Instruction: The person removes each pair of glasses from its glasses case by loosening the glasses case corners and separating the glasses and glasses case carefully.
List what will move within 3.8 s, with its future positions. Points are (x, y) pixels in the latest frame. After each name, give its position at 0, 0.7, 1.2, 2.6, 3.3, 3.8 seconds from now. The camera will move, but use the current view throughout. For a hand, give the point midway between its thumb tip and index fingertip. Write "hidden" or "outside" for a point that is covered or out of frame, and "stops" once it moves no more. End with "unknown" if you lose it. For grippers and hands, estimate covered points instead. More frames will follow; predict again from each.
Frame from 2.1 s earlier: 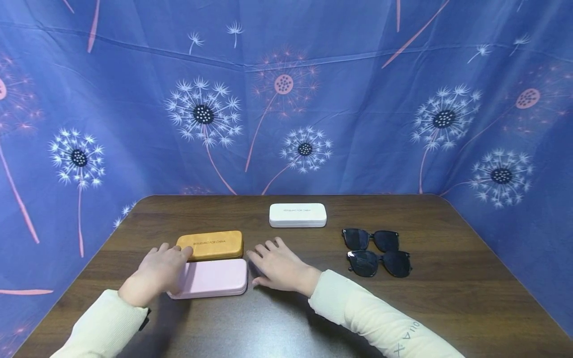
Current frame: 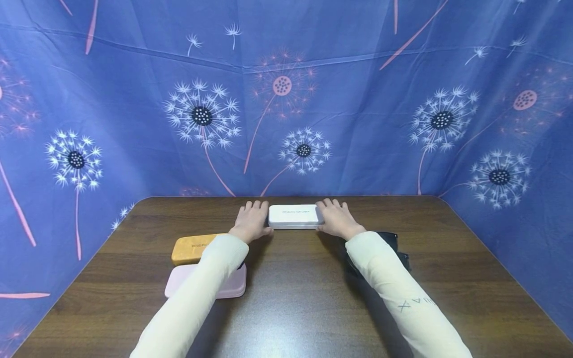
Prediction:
white glasses case: (296, 216) (296, 216) (296, 215) (298, 227) (298, 246) (298, 257)
left hand: (274, 219) (280, 217) (280, 219) (280, 233) (277, 251) (275, 263)
right hand: (322, 218) (321, 219) (322, 219) (324, 229) (325, 247) (325, 259)

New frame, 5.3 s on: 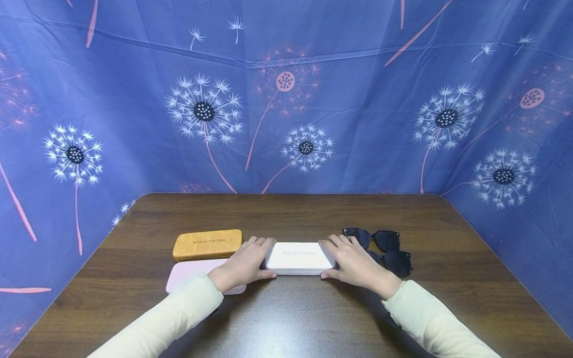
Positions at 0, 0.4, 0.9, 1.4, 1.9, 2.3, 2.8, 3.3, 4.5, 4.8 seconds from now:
right hand: (325, 261) (325, 260) (325, 258) (324, 258) (324, 255) (325, 253) (325, 248) (323, 237) (327, 227) (324, 230)

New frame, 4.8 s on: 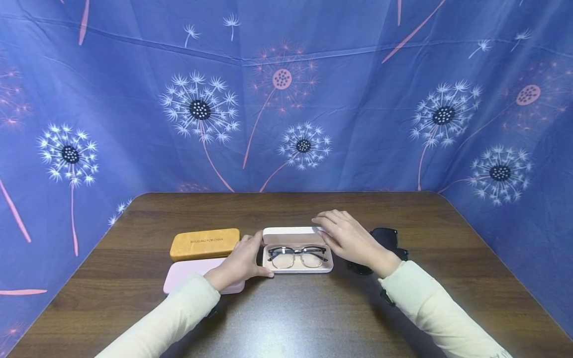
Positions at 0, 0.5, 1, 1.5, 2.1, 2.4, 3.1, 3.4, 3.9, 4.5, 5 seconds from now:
right hand: (322, 229) (314, 243) (306, 258) (305, 259) (305, 259) (305, 259) (304, 260) (304, 260) (304, 259) (306, 258) (314, 258)

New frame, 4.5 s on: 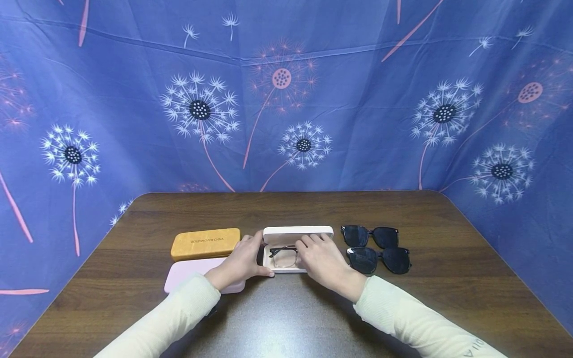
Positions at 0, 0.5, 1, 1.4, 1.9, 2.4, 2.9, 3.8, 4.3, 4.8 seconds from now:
clear-lens eyeglasses: (300, 256) (306, 256) (308, 269) (310, 282) (311, 290) stops
right hand: (306, 257) (313, 257) (318, 266) (318, 278) (317, 288) (318, 291) (318, 285) (325, 234) (323, 224) (324, 226)

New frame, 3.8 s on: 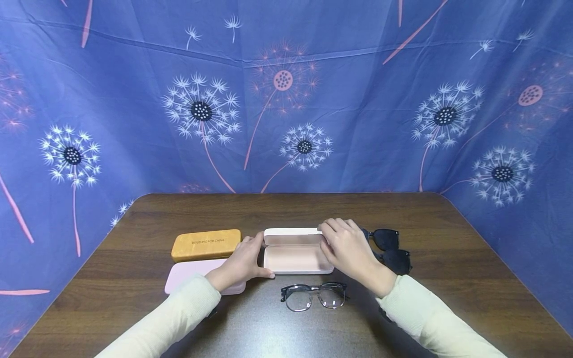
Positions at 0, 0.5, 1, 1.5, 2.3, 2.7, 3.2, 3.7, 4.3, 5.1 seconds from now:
right hand: (327, 236) (325, 226) (325, 228) (324, 230) (321, 234) (322, 239) (322, 247) (323, 253) (322, 261) (322, 265)

